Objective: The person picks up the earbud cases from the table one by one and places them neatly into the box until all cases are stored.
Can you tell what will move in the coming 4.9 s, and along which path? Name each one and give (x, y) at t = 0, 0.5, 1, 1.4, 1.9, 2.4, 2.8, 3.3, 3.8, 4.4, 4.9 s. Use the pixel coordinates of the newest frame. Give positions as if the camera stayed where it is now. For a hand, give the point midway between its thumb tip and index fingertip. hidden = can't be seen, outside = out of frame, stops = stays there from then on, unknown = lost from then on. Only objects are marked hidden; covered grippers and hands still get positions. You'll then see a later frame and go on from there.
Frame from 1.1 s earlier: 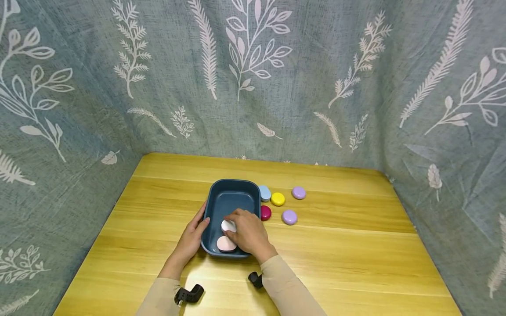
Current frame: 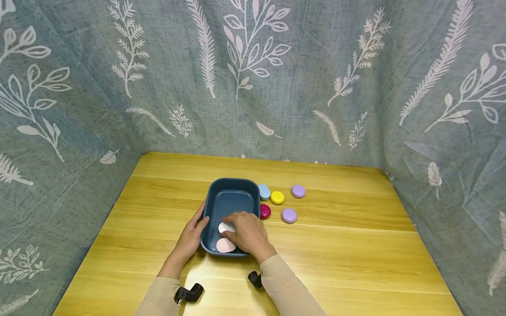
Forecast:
right hand: (229, 223) (228, 223) (230, 219) (233, 215) (242, 211) (254, 206) (267, 204) (278, 205) (283, 208) (287, 209) (288, 210)

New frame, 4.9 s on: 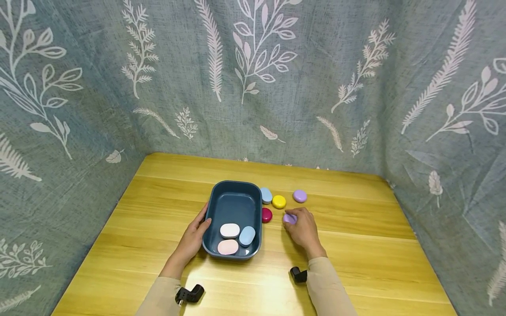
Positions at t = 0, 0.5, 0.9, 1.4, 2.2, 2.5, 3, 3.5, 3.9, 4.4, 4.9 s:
round lavender earbud case: (290, 219) (290, 219) (289, 219) (286, 216) (277, 214) (275, 213) (270, 211) (264, 211) (260, 211) (256, 211) (251, 212)
right hand: (290, 214) (290, 214) (288, 213) (286, 211) (278, 210) (275, 209) (270, 208) (264, 207) (260, 207) (256, 207) (252, 209)

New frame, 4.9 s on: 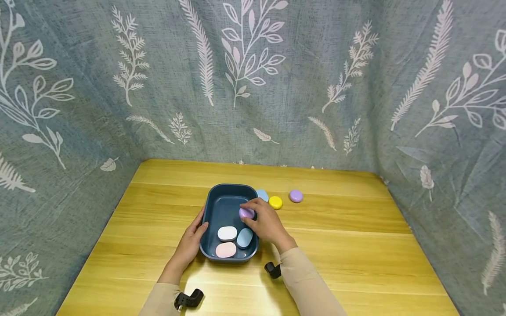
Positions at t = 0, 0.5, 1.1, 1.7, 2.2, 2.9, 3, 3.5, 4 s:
round lavender earbud case: (247, 213) (244, 215) (242, 218) (243, 221) stops
right hand: (248, 210) (245, 212) (243, 215) (244, 218) (244, 222) (244, 221) (244, 221) (243, 218) (245, 216)

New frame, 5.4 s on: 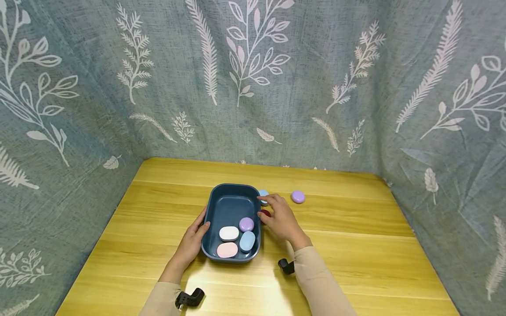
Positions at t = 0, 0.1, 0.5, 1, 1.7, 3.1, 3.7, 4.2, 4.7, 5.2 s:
round magenta earbud case: (266, 215) (266, 215) (266, 215) (266, 215) (266, 217) (267, 216) (268, 212) (270, 209) (266, 204) (261, 202)
right hand: (263, 204) (265, 203) (268, 205) (267, 211) (266, 214) (267, 212) (269, 209) (272, 206) (268, 201) (263, 200)

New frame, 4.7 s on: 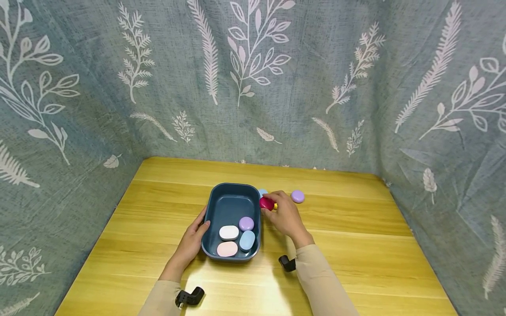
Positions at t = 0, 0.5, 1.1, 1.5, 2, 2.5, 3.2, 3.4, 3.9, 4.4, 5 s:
round magenta earbud case: (266, 204) (261, 202) (256, 201) (253, 202) (250, 203) (248, 207) stops
right hand: (268, 201) (263, 199) (257, 199) (255, 200) (251, 202) (249, 204) stops

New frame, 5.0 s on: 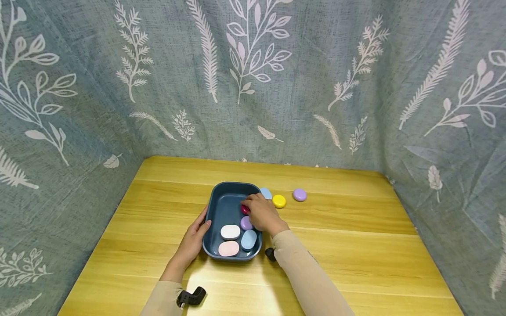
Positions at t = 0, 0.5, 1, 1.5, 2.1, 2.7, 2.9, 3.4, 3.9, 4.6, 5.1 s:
right hand: (250, 205) (250, 204) (252, 201) (257, 196) (268, 192) (276, 197) (277, 197) stops

